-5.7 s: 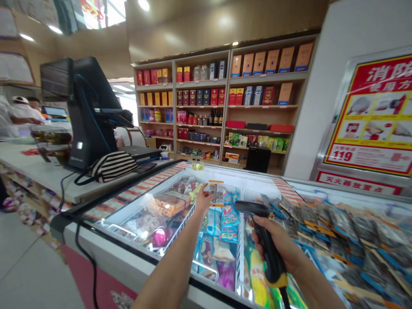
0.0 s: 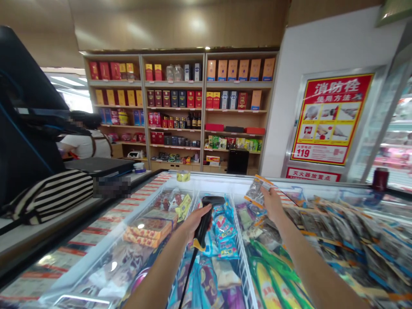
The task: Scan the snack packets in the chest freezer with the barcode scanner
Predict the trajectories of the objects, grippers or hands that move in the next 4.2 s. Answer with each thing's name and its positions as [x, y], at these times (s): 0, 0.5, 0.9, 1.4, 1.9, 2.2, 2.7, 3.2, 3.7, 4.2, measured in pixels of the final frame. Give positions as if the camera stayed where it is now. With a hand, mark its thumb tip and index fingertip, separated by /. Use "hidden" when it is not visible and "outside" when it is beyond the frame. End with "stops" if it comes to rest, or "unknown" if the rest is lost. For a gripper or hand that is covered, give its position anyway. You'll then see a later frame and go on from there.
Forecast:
black and yellow barcode scanner: [205, 220] [213, 226] [237, 226] [242, 243] [239, 242] [237, 244] [240, 248] [242, 247] [247, 233] [250, 242]
orange-edged snack packet: [259, 191] [267, 202] [286, 201] [281, 206] [281, 205] [280, 203] [280, 203] [278, 205] [287, 201] [286, 204]
left hand: [211, 204]/[212, 216] [222, 212]/[219, 223] [244, 210]/[241, 223] [254, 226]/[250, 240] [250, 224]/[246, 240] [251, 227]/[245, 240] [253, 229]/[248, 244] [254, 230]/[250, 242] [261, 221]/[257, 224] [264, 234]/[260, 234]
right hand: [261, 189]/[257, 189] [268, 200]/[267, 196] [284, 200]/[284, 197] [283, 203]/[280, 199] [286, 201]/[283, 198] [284, 199]/[282, 196] [283, 199]/[281, 196] [282, 201]/[280, 197] [288, 199]/[286, 196] [289, 200]/[287, 196]

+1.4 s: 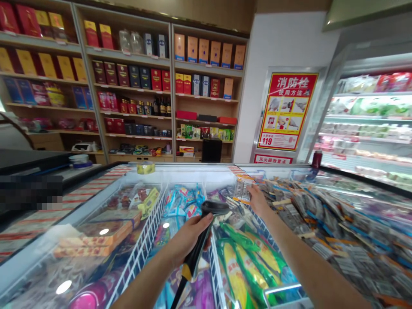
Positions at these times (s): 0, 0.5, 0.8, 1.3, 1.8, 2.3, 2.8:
black and yellow barcode scanner: [202, 233] [198, 233] [196, 236] [199, 240] [200, 239] [207, 222] [210, 231]
left hand: [215, 214]/[212, 229] [210, 212]/[207, 229] [211, 215]/[206, 230] [213, 217]/[209, 233] [213, 218]/[210, 231] [222, 207]/[219, 210] [225, 219]/[222, 220]

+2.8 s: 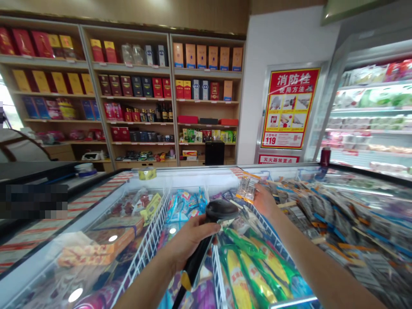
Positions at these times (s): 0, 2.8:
black and yellow barcode scanner: [206, 238] [133, 230]
orange-edged snack packet: [247, 188] [186, 206]
left hand: [221, 225]/[219, 225] [151, 210]/[148, 215]
right hand: [253, 184]/[251, 181] [224, 194]/[224, 190]

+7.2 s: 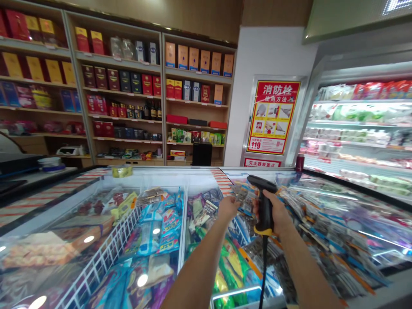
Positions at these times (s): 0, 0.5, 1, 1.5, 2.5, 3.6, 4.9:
black and yellow barcode scanner: [264, 204] [238, 222] [238, 226] [240, 219] [245, 203] [249, 196] [214, 228]
blue-edged snack packet: [239, 194] [190, 183] [191, 184] [189, 186] [195, 191] [192, 190] [210, 180]
left hand: [237, 203]/[236, 204] [188, 193]/[186, 191] [187, 194]/[187, 193] [185, 195]/[187, 194] [189, 198]/[185, 199] [189, 202]/[184, 198] [207, 185]/[205, 183]
right hand: [262, 191]/[257, 194] [232, 203]/[228, 209] [231, 207]/[228, 214] [235, 202]/[231, 207] [241, 197]/[239, 204] [244, 195]/[245, 201] [217, 206]/[214, 214]

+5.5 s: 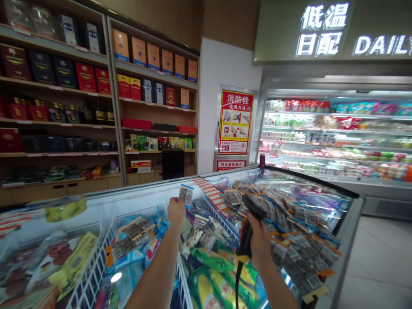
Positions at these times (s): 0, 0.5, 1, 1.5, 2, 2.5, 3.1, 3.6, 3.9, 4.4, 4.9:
black and yellow barcode scanner: [249, 225] [262, 215] [254, 227] [249, 239] [252, 236] [263, 227] [265, 227] [261, 231] [254, 238] [256, 241] [257, 241]
blue-edged snack packet: [186, 195] [160, 213] stops
clear snack packet with barcode: hidden [238, 197] [225, 195] [211, 194] [209, 195] [191, 201] [167, 210] stops
blue-edged snack packet: hidden hidden hidden hidden hidden hidden [228, 196] [219, 192] [213, 190] stops
left hand: [181, 201]/[180, 200] [196, 198]/[193, 192] [220, 198]/[218, 196] [208, 198]/[205, 195] [205, 197]/[202, 195] unknown
right hand: [247, 213]/[246, 220] [262, 202]/[260, 209] [253, 210]/[249, 215] [244, 217]/[242, 225] [248, 216]/[243, 223] [258, 210]/[256, 216] [262, 212]/[260, 217] [257, 215]/[253, 220] [248, 220]/[245, 227] stops

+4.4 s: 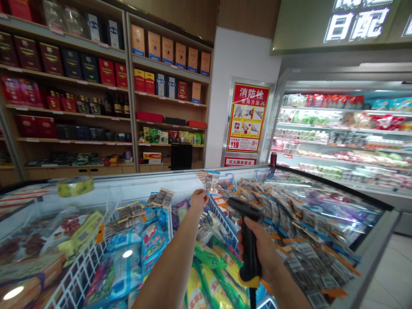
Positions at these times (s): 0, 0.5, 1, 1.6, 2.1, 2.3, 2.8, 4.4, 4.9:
black and yellow barcode scanner: [248, 240] [250, 240] [251, 240] [253, 236] [248, 232] [246, 232] [246, 226] [280, 223] [283, 225]
blue-edged snack packet: [211, 183] [211, 182] [211, 182] [210, 186] [208, 184] [209, 185] hidden [174, 186] [174, 192]
right hand: [245, 217]/[242, 223] [245, 217]/[242, 223] [245, 214]/[240, 220] [247, 208]/[238, 214] [244, 206]/[238, 216] [242, 205]/[234, 214] [242, 200]/[237, 212] [275, 205]/[273, 211] [280, 206]/[277, 213]

